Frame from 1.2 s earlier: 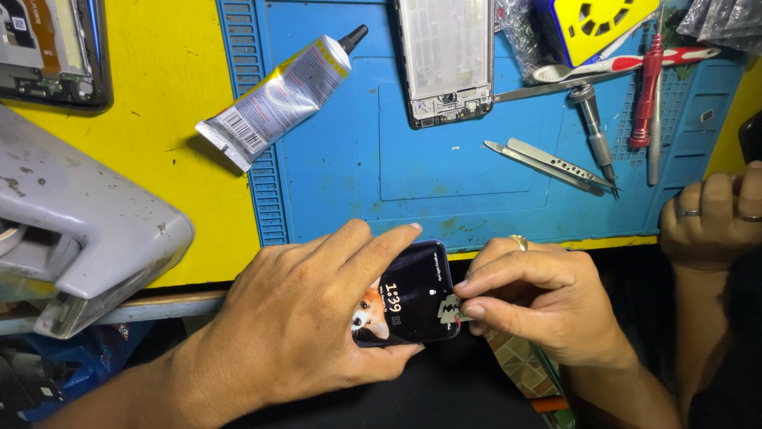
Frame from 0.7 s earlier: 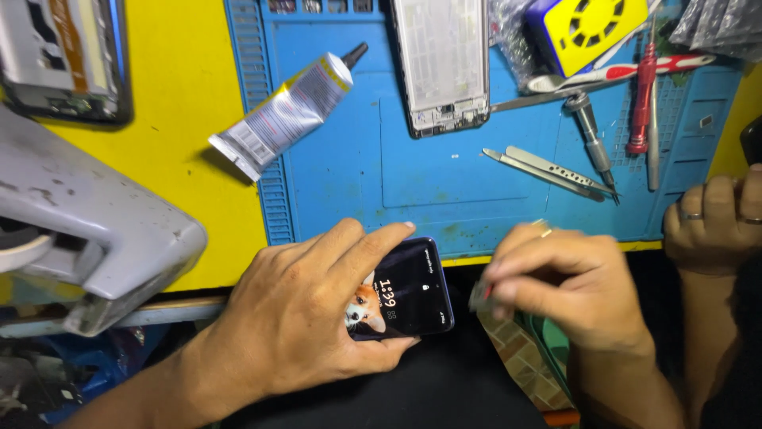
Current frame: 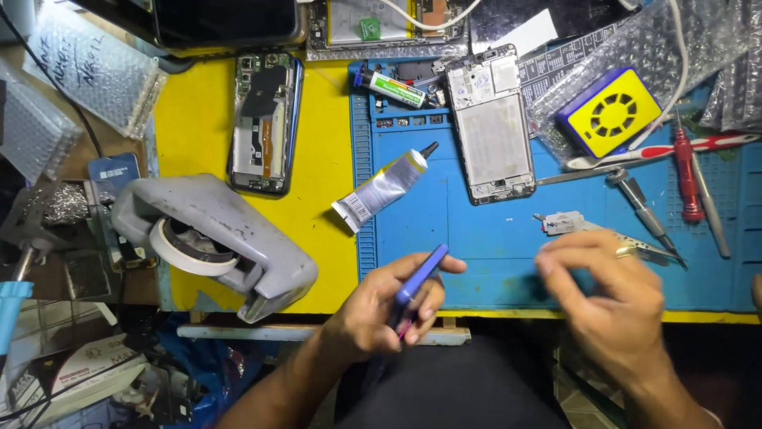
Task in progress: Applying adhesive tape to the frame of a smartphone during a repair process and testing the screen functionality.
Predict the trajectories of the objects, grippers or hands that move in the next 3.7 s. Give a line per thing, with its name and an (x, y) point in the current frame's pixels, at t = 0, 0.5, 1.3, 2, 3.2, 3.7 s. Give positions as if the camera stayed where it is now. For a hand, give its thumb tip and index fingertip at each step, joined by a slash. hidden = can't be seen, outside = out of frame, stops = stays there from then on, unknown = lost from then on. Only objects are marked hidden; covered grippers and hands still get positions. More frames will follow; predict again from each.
blue smartphone with corgi wallpaper: (411, 300) (382, 341) (231, 384) (246, 369) (323, 409) (353, 398)
piece of clear adhesive tape: hidden hidden (234, 311) (262, 313) (357, 420) (390, 418)
left hand: (399, 344)/(459, 267) (359, 328)/(365, 297) (223, 373)/(247, 330) (255, 376)/(256, 355) outside/(318, 403) outside/(348, 396)
right hand: (540, 257)/(542, 266) (412, 394)/(408, 346) (238, 320)/(236, 307) (263, 322)/(267, 318) (358, 420)/(369, 421) (394, 420)/(402, 422)

